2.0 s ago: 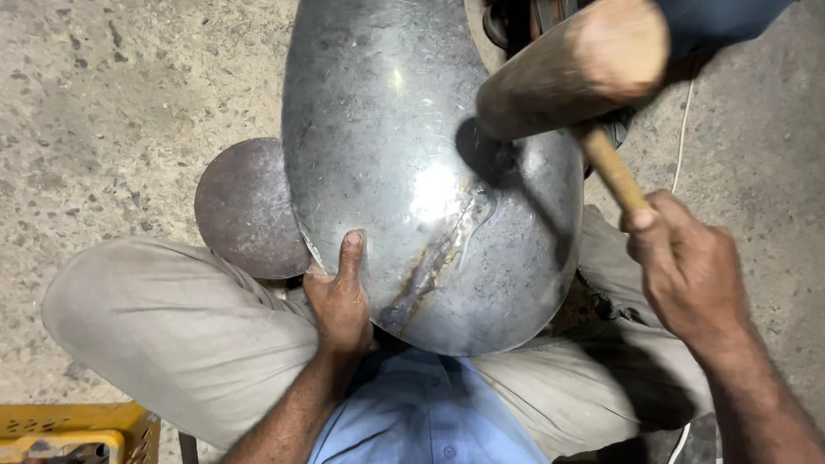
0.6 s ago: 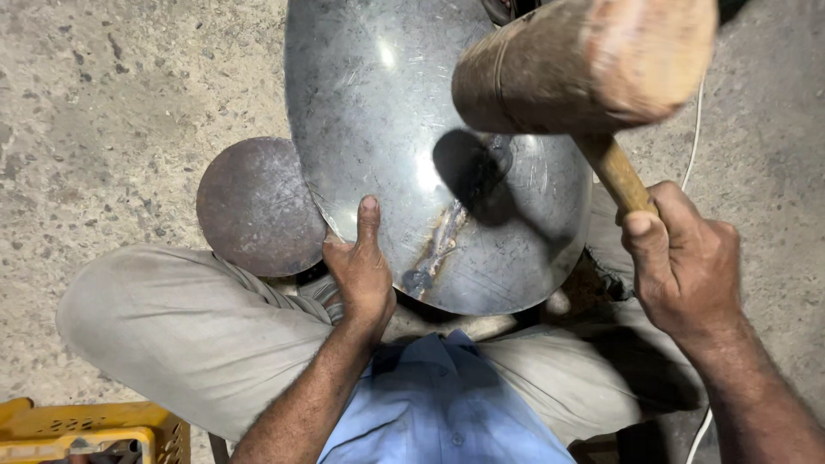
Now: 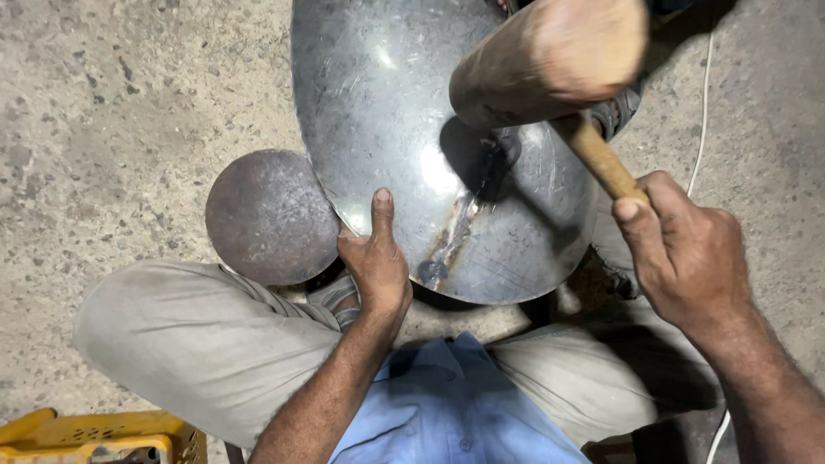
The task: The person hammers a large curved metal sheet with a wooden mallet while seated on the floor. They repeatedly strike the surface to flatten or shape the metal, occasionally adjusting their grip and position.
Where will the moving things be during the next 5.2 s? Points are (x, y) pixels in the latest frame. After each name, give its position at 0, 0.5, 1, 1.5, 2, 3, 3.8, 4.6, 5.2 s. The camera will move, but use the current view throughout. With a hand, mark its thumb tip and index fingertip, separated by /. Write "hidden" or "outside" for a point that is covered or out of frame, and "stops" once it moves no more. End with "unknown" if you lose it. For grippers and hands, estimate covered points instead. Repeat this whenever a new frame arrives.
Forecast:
large curved welded metal sheet: (436, 126) (428, 124) (430, 126) (423, 122) (419, 132) (423, 128) (412, 132) (426, 125) (423, 141)
wooden mallet: (552, 75) (479, 139) (563, 96) (488, 131) (561, 117) (586, 117) (535, 91) (533, 80) (498, 120)
left hand: (384, 196)/(365, 184) (391, 184)/(359, 175) (386, 172)/(349, 188) (392, 180)/(352, 175) (386, 180)/(347, 180) (374, 175)/(337, 171) (378, 186)/(366, 177) (393, 187)/(363, 178) (385, 214)/(360, 197)
right hand: (616, 200)/(627, 219) (575, 229)/(601, 237) (601, 216)/(608, 232) (566, 233)/(582, 245) (599, 232)/(599, 244) (615, 228)/(606, 242) (602, 209)/(608, 235) (599, 205)/(601, 226) (579, 230)/(594, 248)

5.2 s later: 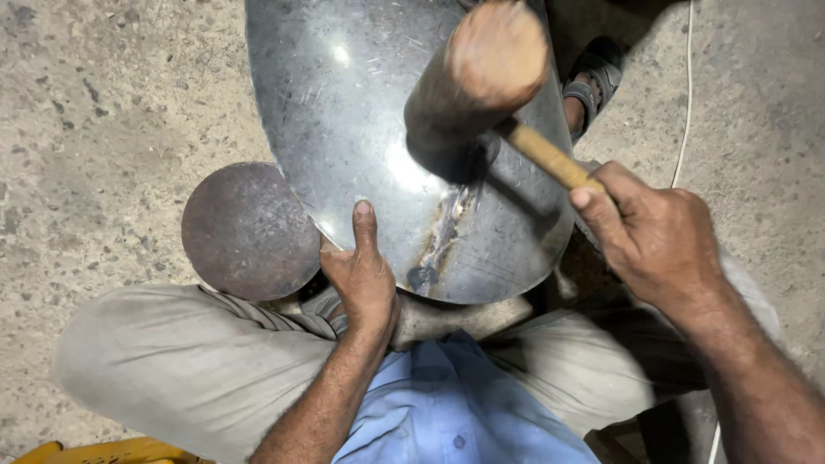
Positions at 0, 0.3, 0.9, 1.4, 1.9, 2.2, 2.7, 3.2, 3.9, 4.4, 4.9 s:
large curved welded metal sheet: (400, 122) (403, 119) (381, 125) (384, 146) (395, 146) (395, 142) (388, 136) (399, 140) (389, 146) (402, 140) (424, 137)
wooden mallet: (480, 90) (472, 86) (500, 68) (540, 54) (485, 122) (553, 92) outside (572, 46) (481, 85) (564, 97) (599, 129)
left hand: (365, 206)/(339, 191) (360, 205)/(342, 191) (357, 188)/(350, 178) (351, 231)/(340, 212) (351, 227)/(353, 220) (359, 207)/(337, 197) (352, 199)/(337, 195) (328, 215)/(331, 221) (334, 223)/(334, 208) (322, 248)/(249, 217) (471, 190)/(437, 95)
right hand: (580, 204)/(598, 222) (576, 192)/(596, 214) (609, 163)/(628, 192) (607, 174)/(610, 207) (588, 210)/(610, 226) (615, 193)/(624, 223) (668, 168)/(640, 197) (614, 168)/(615, 189) (575, 181)/(599, 196) (621, 199)/(618, 222) (635, 228)/(598, 249)

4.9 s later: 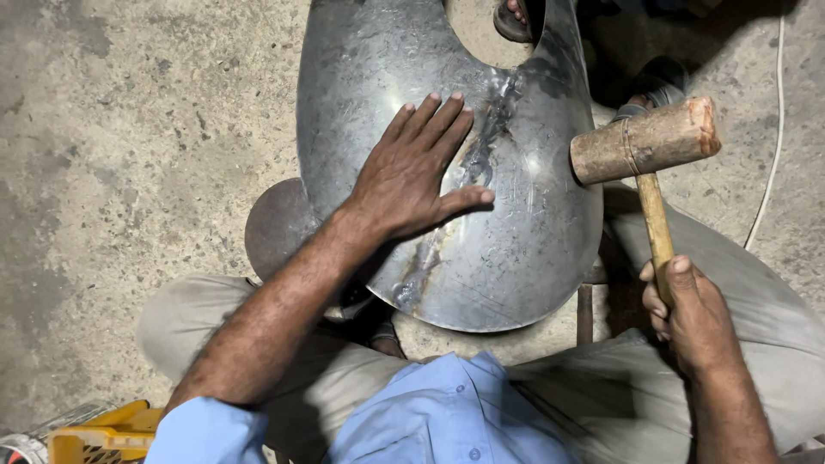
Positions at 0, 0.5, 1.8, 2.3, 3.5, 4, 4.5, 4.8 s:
large curved welded metal sheet: (449, 155) (442, 161) (455, 143) (469, 126) (433, 137) (427, 123) (424, 117) (432, 125)
wooden mallet: (644, 148) (647, 149) (711, 171) outside (705, 213) (523, 186) (605, 180) (524, 166)
left hand: (490, 205)/(465, 116) (466, 344)/(437, 227) (351, 189)/(365, 187) (328, 155)/(336, 148) (373, 207)/(367, 193) (384, 207)/(364, 191) stops
right hand: (685, 255)/(644, 278) (676, 255)/(643, 277) (610, 252)/(636, 252) (672, 237)/(708, 250) (634, 316)/(640, 308) (564, 281)/(578, 290) (604, 284)/(618, 294) (579, 277)/(588, 295)

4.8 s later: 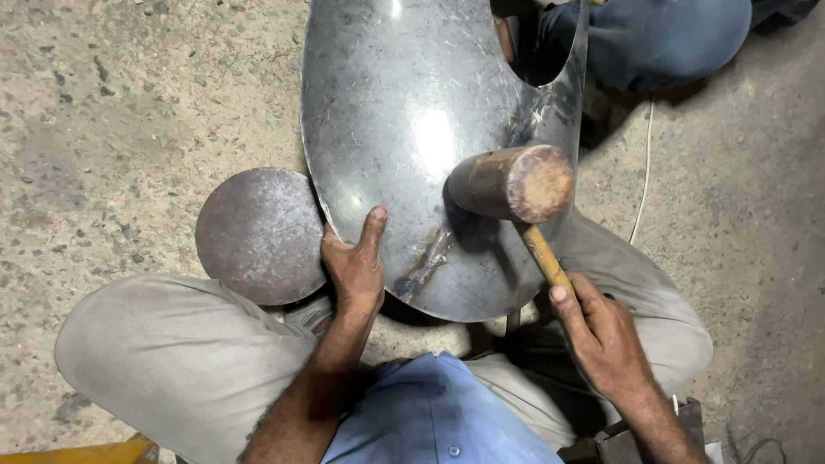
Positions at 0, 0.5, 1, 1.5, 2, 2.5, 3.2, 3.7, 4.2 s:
large curved welded metal sheet: (436, 139) (433, 155) (430, 160) (427, 168) (426, 175) (438, 160) (440, 155) (422, 163) (427, 165)
wooden mallet: (513, 191) (544, 209) (602, 164) (533, 215) (581, 162) (476, 202) (465, 205) (548, 170) (570, 104)
left hand: (382, 212)/(348, 194) (380, 216)/(346, 190) (380, 214)/(357, 192) (373, 234)/(351, 210) (369, 233)/(346, 211) (377, 210)/(344, 190) (368, 210)/(338, 191) (354, 216)/(333, 197) (352, 217)/(334, 199)
right hand: (560, 292)/(556, 306) (586, 288)/(576, 304) (609, 268)/(593, 285) (583, 271)/(580, 282) (602, 261)/(593, 274) (566, 277)/(582, 293) (556, 285)/(574, 298) (579, 255)/(576, 266) (607, 223)/(590, 244)

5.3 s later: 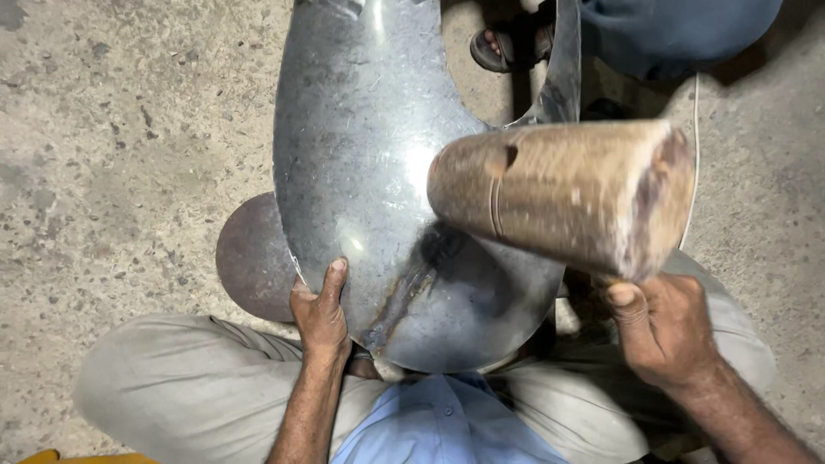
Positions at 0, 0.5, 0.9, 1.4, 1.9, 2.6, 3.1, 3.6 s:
wooden mallet: (565, 196) (523, 149) (555, 132) (522, 173) (630, 71) (677, 91) (532, 177) (523, 150)
left hand: (340, 264)/(329, 246) (343, 268)/(330, 253) (321, 265)/(317, 247) (322, 263)/(330, 255) (348, 263)/(350, 255) (363, 268)/(357, 255) (328, 271)/(341, 276) (338, 280)/(357, 276)
right hand: (611, 266)/(601, 273) (613, 257)/(621, 268) (625, 254)/(627, 271) (620, 237)/(616, 249) (655, 224)/(634, 242) (681, 240)/(653, 258) (633, 254)/(625, 257) (607, 239)/(622, 260)

